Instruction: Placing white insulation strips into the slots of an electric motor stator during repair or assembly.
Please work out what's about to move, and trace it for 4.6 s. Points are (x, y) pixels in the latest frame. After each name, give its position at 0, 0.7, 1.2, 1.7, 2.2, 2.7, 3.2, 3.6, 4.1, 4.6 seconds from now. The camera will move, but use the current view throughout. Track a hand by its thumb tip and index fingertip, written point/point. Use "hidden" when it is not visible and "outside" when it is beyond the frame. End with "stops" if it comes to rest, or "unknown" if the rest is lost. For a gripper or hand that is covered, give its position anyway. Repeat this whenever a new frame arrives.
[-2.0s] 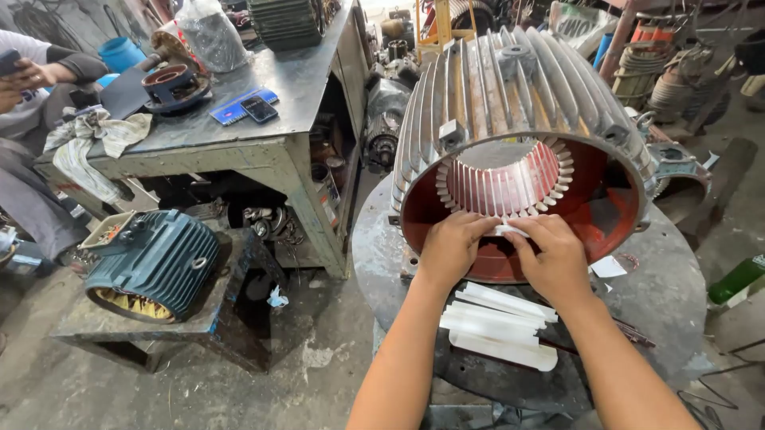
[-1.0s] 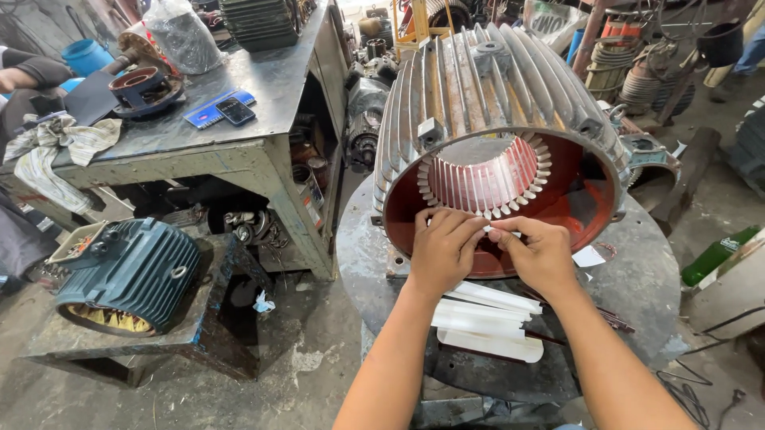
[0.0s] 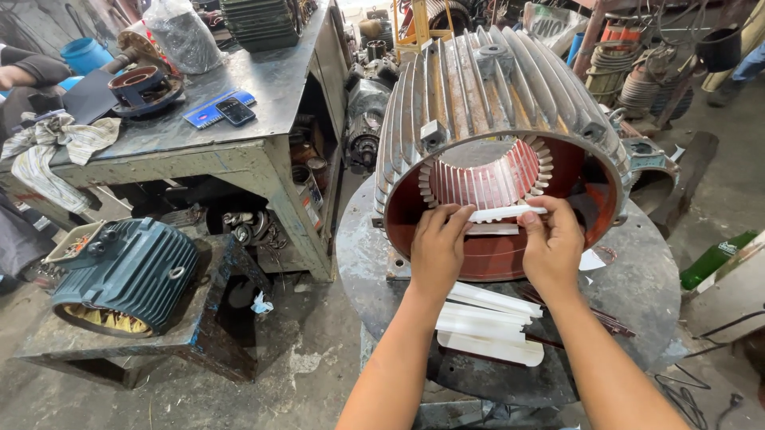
white insulation strip: (502, 214) (486, 228) (484, 227) (485, 228) (487, 228) (487, 223) (488, 227) stops
white insulation strip: (494, 299) (494, 299) (494, 299) (494, 299) (494, 299) (494, 299) (494, 299) (494, 299) (494, 299) (467, 290)
left hand: (470, 222)/(473, 209) (476, 229)/(479, 227) (485, 233)/(477, 225) (474, 227)/(478, 226) (477, 228)/(478, 227) (475, 223)/(474, 218) (476, 228)/(476, 220) (470, 236)/(470, 227) (470, 237)/(471, 236) (474, 236)/(475, 228)
right hand: (531, 209)/(530, 202) (491, 232)/(492, 230) (494, 229)/(495, 225) (493, 231)/(495, 228) (494, 229)/(493, 224) (505, 219)/(505, 219) (506, 225)/(505, 221) (501, 235)/(500, 228) (495, 240)/(492, 238) (469, 310)/(481, 313)

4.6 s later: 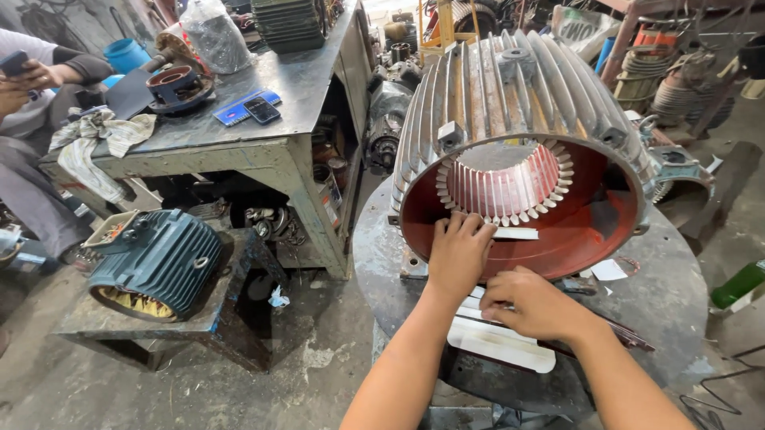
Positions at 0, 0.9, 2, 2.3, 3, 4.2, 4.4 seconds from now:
white insulation strip: (480, 294) hidden (497, 292) (493, 270) (508, 247) stops
left hand: (491, 241)/(492, 233) (493, 236)/(494, 234) (493, 237)/(494, 235) (495, 234)/(495, 232) (495, 232)/(492, 231) (505, 247)/(507, 246) (500, 248)/(508, 251)
right hand: (482, 314)/(494, 317) (471, 312)/(480, 307) (484, 302)/(490, 303) (496, 271)/(496, 271) (514, 256)/(517, 241) (522, 249)/(523, 250) (521, 250)/(523, 255)

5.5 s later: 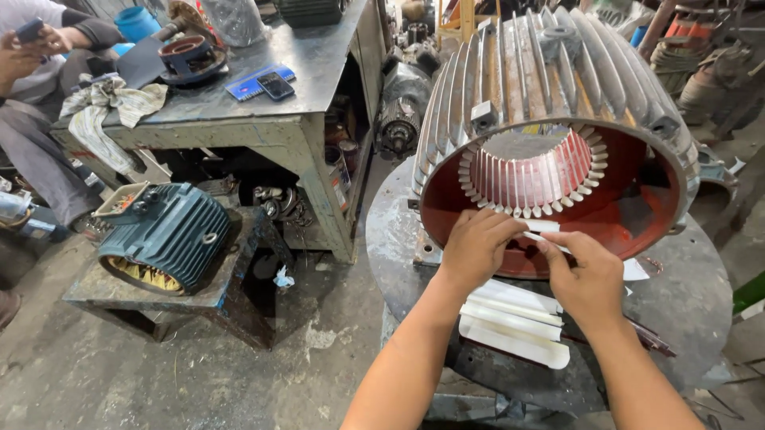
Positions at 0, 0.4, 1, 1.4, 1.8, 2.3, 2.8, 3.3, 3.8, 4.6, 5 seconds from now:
white insulation strip: (535, 238) (539, 234) (537, 235) (534, 226) (530, 230) (527, 236) (530, 234) (533, 224) (525, 222) hidden hidden
left hand: (504, 233)/(522, 232) (504, 229)/(521, 227) (506, 229)/(523, 229) (524, 229)/(523, 213) (516, 232)/(523, 223) (518, 233)/(523, 230) (518, 231)/(522, 227) (513, 223)/(516, 212) (513, 215)/(508, 215) (505, 220)/(503, 222) (509, 218)/(509, 214)
right hand: (544, 243)/(544, 237) (550, 240)/(554, 232) (548, 241)/(551, 228) (572, 232)/(564, 229) (540, 240)/(542, 225) (538, 242)/(538, 236) (545, 239)/(545, 236) (569, 236)/(554, 221) (544, 235)/(547, 218) (516, 260)/(516, 257) (492, 312)/(501, 306)

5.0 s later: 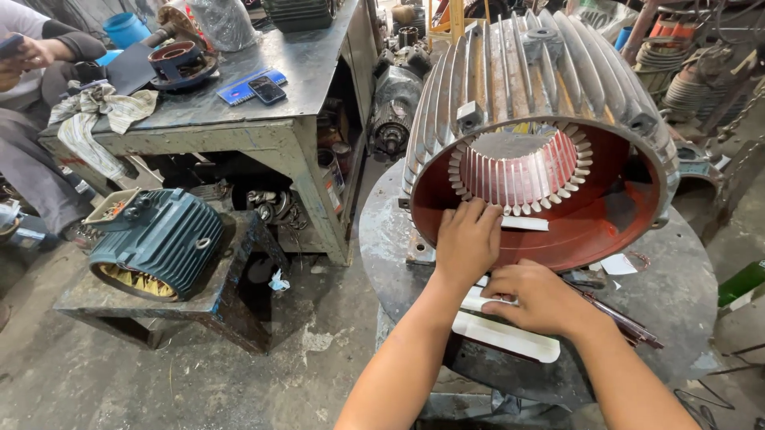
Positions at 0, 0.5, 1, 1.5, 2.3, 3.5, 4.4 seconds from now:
white insulation strip: (496, 300) (490, 280) (527, 245) (517, 236) (522, 236) (526, 230) (526, 230)
left hand: (499, 216)/(499, 212) (501, 219)/(505, 217) (517, 236)/(516, 232) (517, 237)/(518, 230) (511, 231)/(516, 230) (523, 239)/(520, 222) (506, 227)/(509, 227)
right hand: (484, 309)/(492, 303) (499, 275)/(499, 275) (530, 247)/(525, 234) (529, 239)/(528, 239) (526, 240)/(527, 240) (534, 236)/(535, 230) (540, 234)/(544, 222)

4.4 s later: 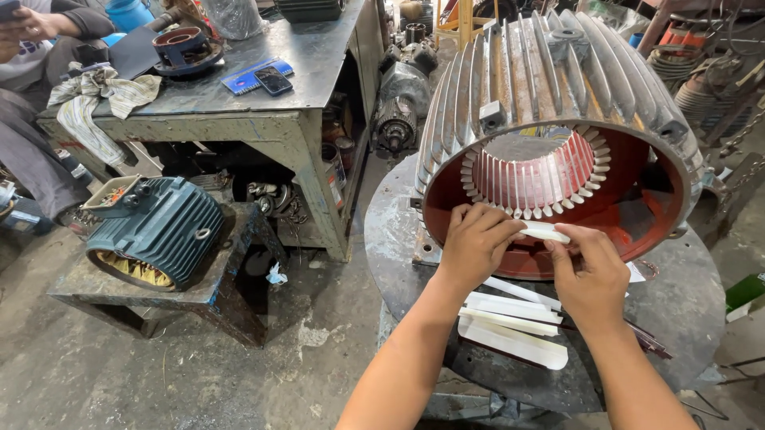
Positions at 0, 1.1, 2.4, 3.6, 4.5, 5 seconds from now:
white insulation strip: (524, 225) (523, 228) (526, 228) (524, 236) (527, 244) (527, 230)
left hand: (518, 231)/(521, 230) (516, 232)/(516, 230) (509, 236)/(515, 231) (512, 243)/(520, 230) (518, 246)/(518, 242) (502, 214)/(500, 198)
right hand: (552, 240)/(558, 228) (543, 247)/(545, 231) (534, 251)/(536, 232) (528, 245)/(537, 237) (534, 249)/(531, 237) (558, 238)/(547, 229)

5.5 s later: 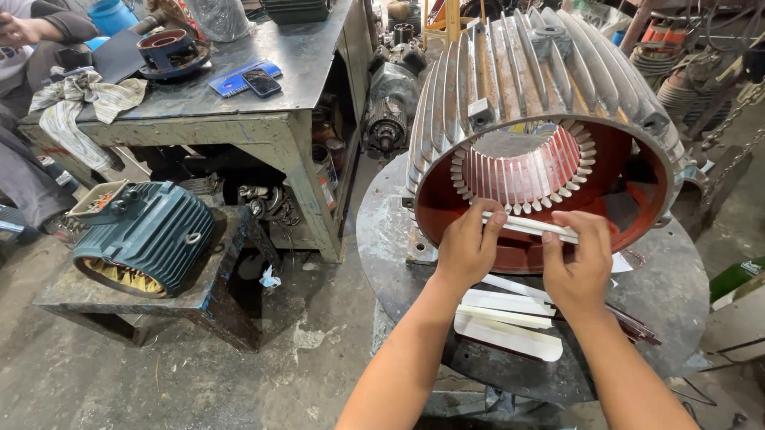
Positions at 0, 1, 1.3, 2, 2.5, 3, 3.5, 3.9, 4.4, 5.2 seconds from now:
white insulation strip: (530, 227) (504, 226) (511, 214) (510, 218) (514, 218) (518, 220) (520, 219) (534, 223) (517, 218) (517, 207)
left hand: (500, 211)/(501, 211) (500, 216)/(492, 200) (507, 215)/(508, 216) (511, 220)/(509, 205) (512, 222)/(513, 207) (515, 228)/(515, 213) (516, 229)/(515, 215) (511, 228)/(513, 207) (487, 204)/(487, 198) (503, 196)/(496, 194)
right hand: (555, 227)/(554, 215) (525, 242)/(519, 234) (521, 240)/(520, 237) (510, 246)/(515, 244) (520, 239)/(554, 192) (523, 239)/(530, 197) (526, 235)/(531, 199) (542, 223)/(564, 210) (537, 227)/(554, 221) (543, 214)/(538, 214)

